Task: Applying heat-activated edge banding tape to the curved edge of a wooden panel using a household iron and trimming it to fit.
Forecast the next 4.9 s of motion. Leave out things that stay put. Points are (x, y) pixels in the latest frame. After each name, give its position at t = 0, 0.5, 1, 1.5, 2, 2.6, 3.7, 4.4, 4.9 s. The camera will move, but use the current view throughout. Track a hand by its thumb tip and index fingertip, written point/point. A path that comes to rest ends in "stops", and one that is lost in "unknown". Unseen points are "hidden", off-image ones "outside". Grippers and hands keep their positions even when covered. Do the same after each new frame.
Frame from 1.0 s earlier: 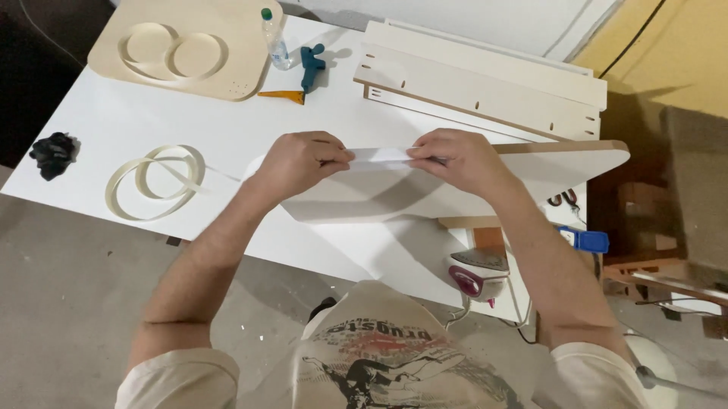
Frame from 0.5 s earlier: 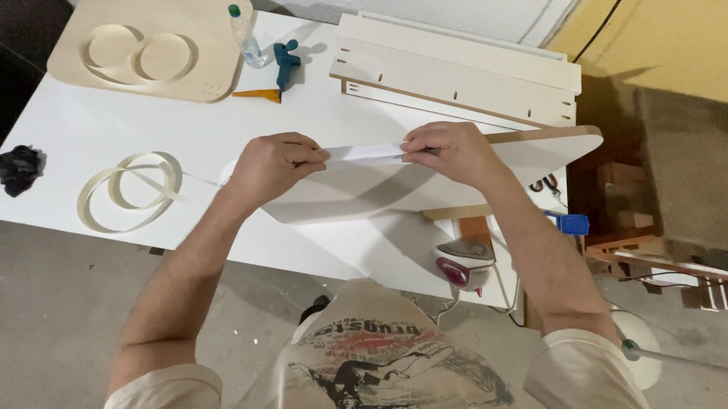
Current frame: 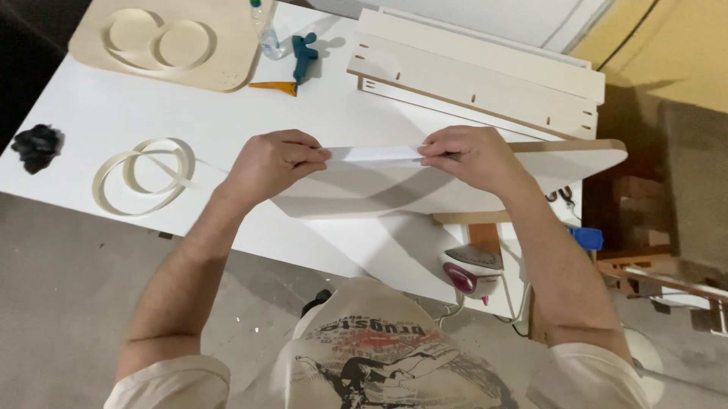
white edge banding tape strip: (339, 155) (301, 159) (301, 160) (293, 158) (291, 157) (278, 158) (325, 155) (325, 156) (288, 158)
left hand: (322, 164)/(323, 160) (274, 169)/(268, 163) (272, 171)/(267, 165) (379, 164)/(384, 157) (379, 161)/(380, 160) (365, 161)/(367, 159) (301, 164)/(302, 160) (285, 164)/(285, 162) (378, 163)/(380, 160)

